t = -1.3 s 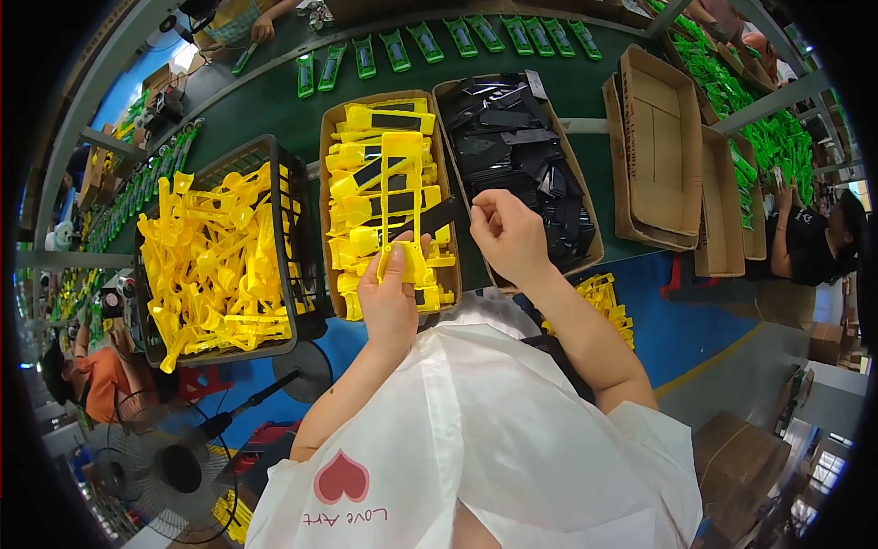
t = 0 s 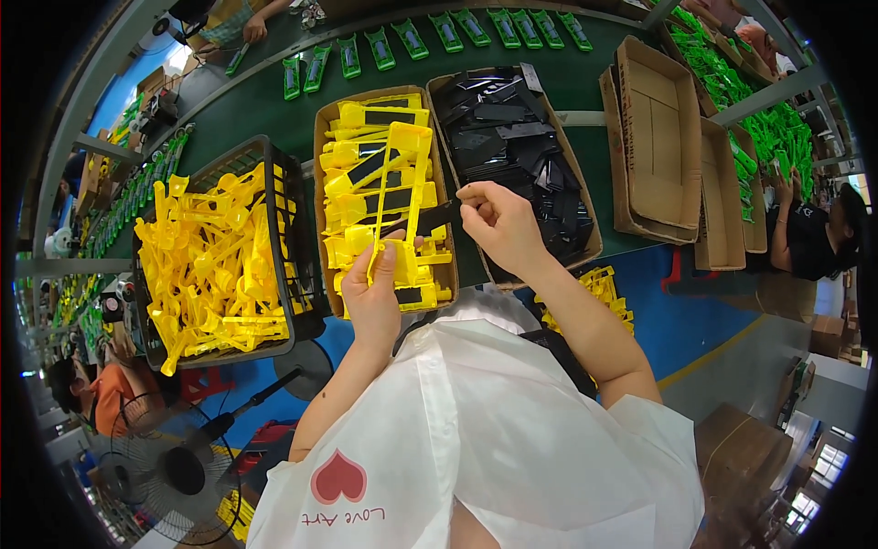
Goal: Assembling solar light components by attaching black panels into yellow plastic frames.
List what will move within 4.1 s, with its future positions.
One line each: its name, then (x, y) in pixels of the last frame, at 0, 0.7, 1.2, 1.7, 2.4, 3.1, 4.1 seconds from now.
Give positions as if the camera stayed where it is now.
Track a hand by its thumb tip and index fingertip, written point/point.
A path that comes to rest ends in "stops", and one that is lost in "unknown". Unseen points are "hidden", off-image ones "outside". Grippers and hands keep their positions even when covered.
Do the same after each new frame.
yellow plastic frame: (401, 202) (405, 207) (426, 208) (390, 218) (353, 243) (380, 289) (415, 272)
black rectangular panel: (429, 220) (425, 222) (430, 223) (421, 229) (397, 274) (388, 282) (422, 273)
left hand: (388, 245)/(404, 234) (395, 258)/(401, 245) (421, 259)/(420, 241) (382, 262)/(394, 244) (327, 269)/(339, 259) (351, 293)/(357, 286) (419, 273)/(405, 269)
right hand: (467, 211)/(465, 201) (476, 205)/(471, 200) (463, 206)/(471, 211) (449, 246)/(456, 247) (418, 274)/(429, 280) (405, 278)/(427, 283) (409, 294)/(443, 254)

